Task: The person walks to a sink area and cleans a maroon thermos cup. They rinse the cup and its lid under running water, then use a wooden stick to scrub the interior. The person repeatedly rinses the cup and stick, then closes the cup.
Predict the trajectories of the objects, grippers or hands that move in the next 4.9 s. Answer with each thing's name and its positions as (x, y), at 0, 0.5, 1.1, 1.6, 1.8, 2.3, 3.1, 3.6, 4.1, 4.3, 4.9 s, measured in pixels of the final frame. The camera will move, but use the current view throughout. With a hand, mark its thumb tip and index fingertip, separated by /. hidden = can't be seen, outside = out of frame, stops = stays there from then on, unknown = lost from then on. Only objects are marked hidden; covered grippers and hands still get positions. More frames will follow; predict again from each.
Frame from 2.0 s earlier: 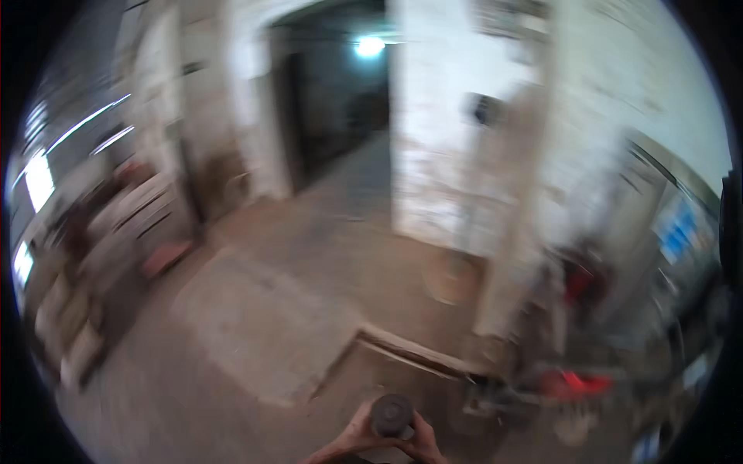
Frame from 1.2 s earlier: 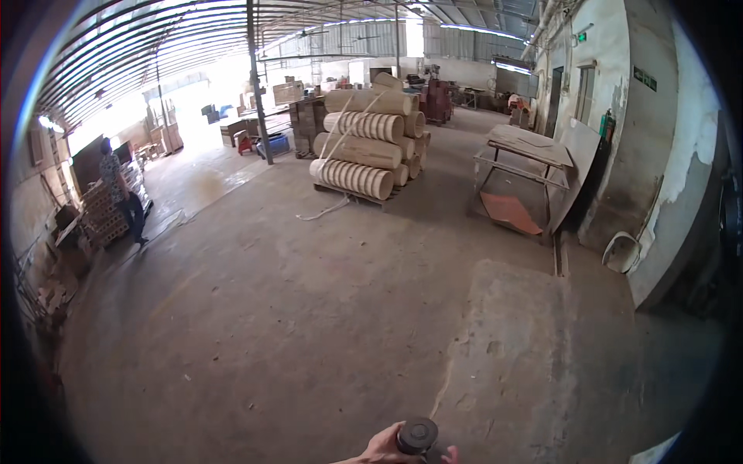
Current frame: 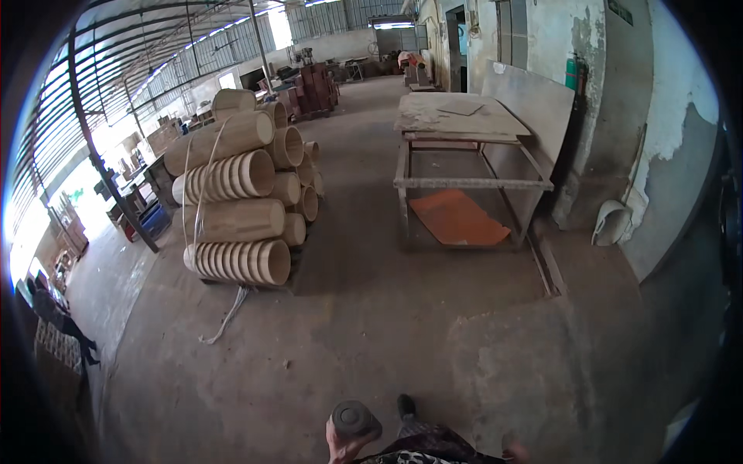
maroon thermos cup: (361, 426) (293, 301) (334, 175) (319, 149) (325, 134) (341, 106) (368, 86) (373, 80) (403, 74) (412, 71) (431, 66)
black thermos lid: (351, 418) (287, 293) (326, 172) (316, 148) (325, 133) (337, 104) (365, 85) (372, 79) (403, 74) (411, 70) (432, 66)
left hand: (380, 435)/(356, 413) (305, 301)/(285, 294) (338, 175)/(331, 174) (323, 149)/(315, 148) (331, 134)/(323, 133) (343, 106)/(340, 106) (369, 86)/(367, 86) (374, 81)/(372, 79) (404, 74)/(404, 74) (412, 71)/(412, 71) (432, 66)/(432, 65)
right hand: (507, 446)/(506, 448) (387, 276)/(387, 277) (391, 182)/(390, 182) (354, 148)/(351, 148) (364, 136)/(364, 137) (369, 113)/(369, 113) (384, 105)/(384, 107) (391, 91)/(391, 92) (415, 105)/(415, 105) (424, 99)/(424, 101) (442, 90)/(442, 92)

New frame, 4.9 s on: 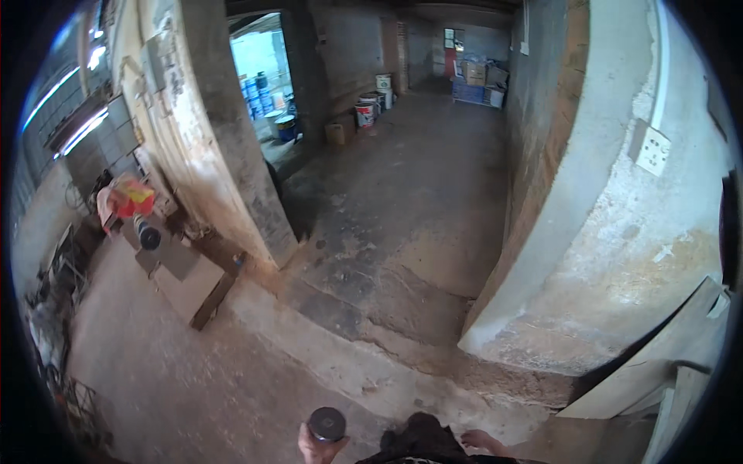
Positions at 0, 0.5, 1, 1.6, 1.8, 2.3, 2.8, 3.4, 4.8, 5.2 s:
maroon thermos cup: (329, 433) (335, 255) (303, 176) (305, 145) (289, 147) (277, 119) (264, 113) (245, 109) (208, 117) (194, 119)
black thermos lid: (326, 423) (320, 246) (299, 172) (297, 143) (282, 145) (276, 118) (263, 113) (244, 109) (207, 117) (193, 120)
left hand: (343, 437)/(318, 421) (342, 257)/(328, 252) (315, 181)/(320, 174) (306, 144)/(298, 145) (292, 145)/(281, 147) (281, 117)/(274, 119) (269, 112)/(263, 114) (248, 108)/(243, 109) (211, 115)/(207, 118) (196, 118)/(192, 120)
right hand: (460, 441)/(458, 439) (441, 326)/(443, 329) (375, 227)/(377, 231) (386, 202)/(388, 204) (338, 153)/(340, 155) (338, 153)/(341, 157) (311, 128)/(311, 129) (286, 127)/(287, 129) (247, 130)/(249, 130) (200, 121)/(199, 122)

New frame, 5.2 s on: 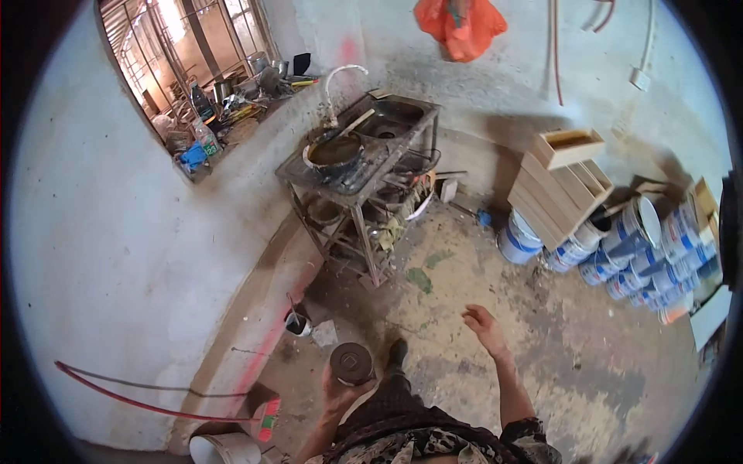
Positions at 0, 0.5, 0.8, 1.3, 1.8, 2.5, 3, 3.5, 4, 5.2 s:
maroon thermos cup: (354, 374) (433, 209) (463, 162) (437, 113) (401, 104) (389, 116) (388, 119) (391, 127) stops
black thermos lid: (351, 362) (438, 206) (467, 158) (439, 109) (396, 102) (383, 115) (383, 118) (380, 124) (376, 120) (383, 124)
faucet handle: (324, 125) (324, 125) (324, 125) (324, 125) (324, 125) (326, 125) (322, 148) (329, 122) stops
left hand: (377, 381)/(355, 353) (442, 231)/(426, 203) (469, 182)/(454, 163) (450, 127)/(431, 118) (409, 98)/(390, 101) (331, 125)/(322, 122) (317, 140)/(316, 143) (320, 119)/(312, 121) (393, 119)/(374, 126) (394, 123)/(376, 128)
right hand: (466, 324)/(466, 312) (436, 212)/(435, 182) (465, 158)/(461, 142) (440, 103)/(429, 92) (414, 103)/(392, 105) (394, 122)/(381, 110) (393, 126)/(381, 114) (393, 130)/(383, 121) (389, 127)/(379, 120) (380, 120)/(378, 126)

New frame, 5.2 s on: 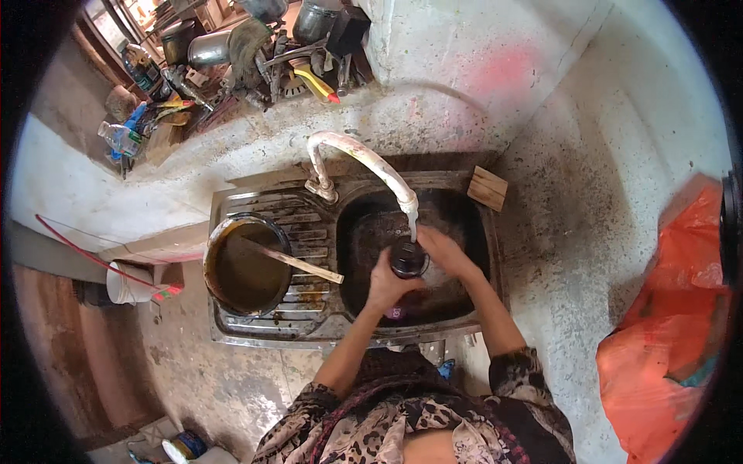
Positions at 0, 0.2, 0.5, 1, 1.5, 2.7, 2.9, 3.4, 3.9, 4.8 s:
maroon thermos cup: (402, 278) (389, 268) (396, 265) (397, 267) (396, 278) (397, 253) (395, 252) (393, 254) (406, 262) (397, 260)
black thermos lid: (407, 258) (396, 242) (401, 240) (404, 253) (404, 254) (405, 299) (399, 305) (405, 309) (411, 312) (400, 309)
left hand: (417, 280)/(394, 248) (407, 269)/(383, 238) (415, 266)/(390, 235) (411, 280)/(403, 244) (421, 280)/(406, 245) (394, 271)/(399, 262) (390, 276)/(394, 265) (385, 269)/(380, 265) (385, 266)/(402, 266) (388, 265)/(387, 257)
right hand: (410, 246)/(408, 242) (406, 263)/(415, 235) (395, 255)/(406, 220) (398, 271)/(392, 245) (396, 256)/(391, 250) (405, 269)/(401, 248) (399, 278)/(390, 258) (392, 291)/(387, 268) (421, 240)/(409, 241) (402, 284)/(391, 274)

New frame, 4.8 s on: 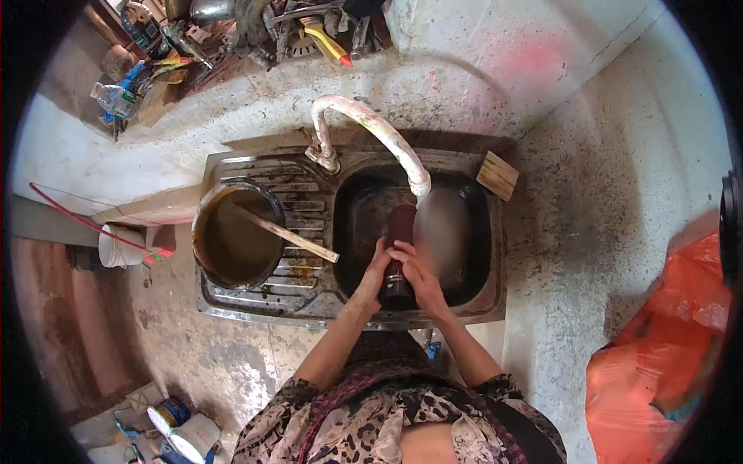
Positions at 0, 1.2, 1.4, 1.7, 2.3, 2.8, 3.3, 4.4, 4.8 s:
maroon thermos cup: (399, 241) (393, 246) (400, 246) (409, 258) (407, 268) (400, 266) (396, 266) (456, 289) (439, 292)
black thermos lid: (397, 293) (396, 276) (408, 275) (437, 251) (424, 253) (456, 290) (486, 274) (519, 305) (519, 303)
metal tea strainer: hidden hidden hidden hidden hidden (410, 259) (464, 250) (524, 272) (521, 271)
left hand: (389, 245)/(388, 236) (379, 245)/(402, 250) (387, 248)/(409, 250) (410, 276)/(398, 236) (420, 285)/(405, 242) (412, 292)/(401, 239) (405, 288)/(391, 241) (438, 280)/(461, 270) (454, 323)/(445, 271)
right hand: (402, 268)/(391, 255) (391, 301)/(396, 256) (403, 297)/(407, 259) (426, 268)/(442, 229) (412, 256)/(420, 234) (449, 296)/(435, 262) (476, 273)/(481, 258) (529, 292)/(523, 283) (525, 289)/(522, 281)

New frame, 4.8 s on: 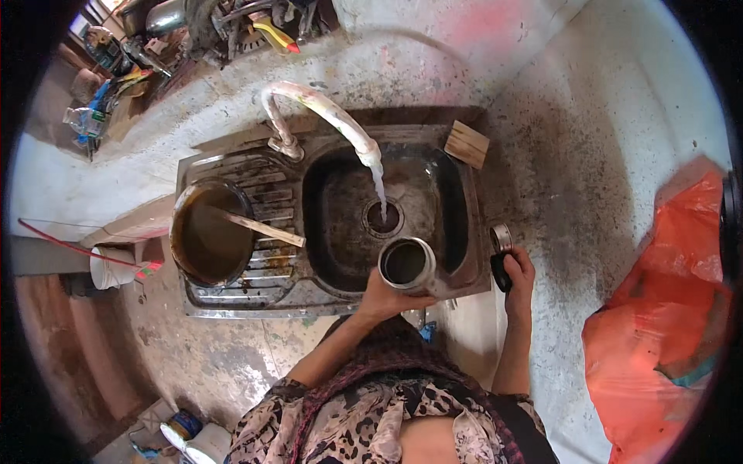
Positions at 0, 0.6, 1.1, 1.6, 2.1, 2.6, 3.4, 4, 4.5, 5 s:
maroon thermos cup: (412, 268) (408, 263) (398, 259) (353, 256) (271, 296) (307, 325) (353, 366) (337, 369) (329, 375) (323, 379)
black thermos lid: (502, 271) (492, 272) (486, 271) (469, 255) (439, 235) (419, 217) (357, 274) (360, 288) (328, 321) (308, 336)
metal tea strainer: (500, 238) (489, 238) (482, 239) (457, 222) (415, 204) (385, 232) (327, 285) (349, 290) (321, 316) (307, 333)
left hand: (431, 299)/(416, 245) (424, 279)/(398, 229) (420, 279)/(383, 225) (387, 269)/(319, 220) (306, 283)/(201, 278) (363, 335)/(247, 306) (372, 368)/(307, 347) (361, 373)/(311, 362) unknown
right hand: (507, 256)/(503, 248) (496, 255)/(492, 247) (489, 256)/(485, 248) (469, 239)/(464, 233) (433, 219)/(426, 212) (407, 217)/(398, 201) (358, 293)/(342, 274) (354, 298)/(357, 282) (315, 325)/(330, 309) (298, 339)/(315, 329)

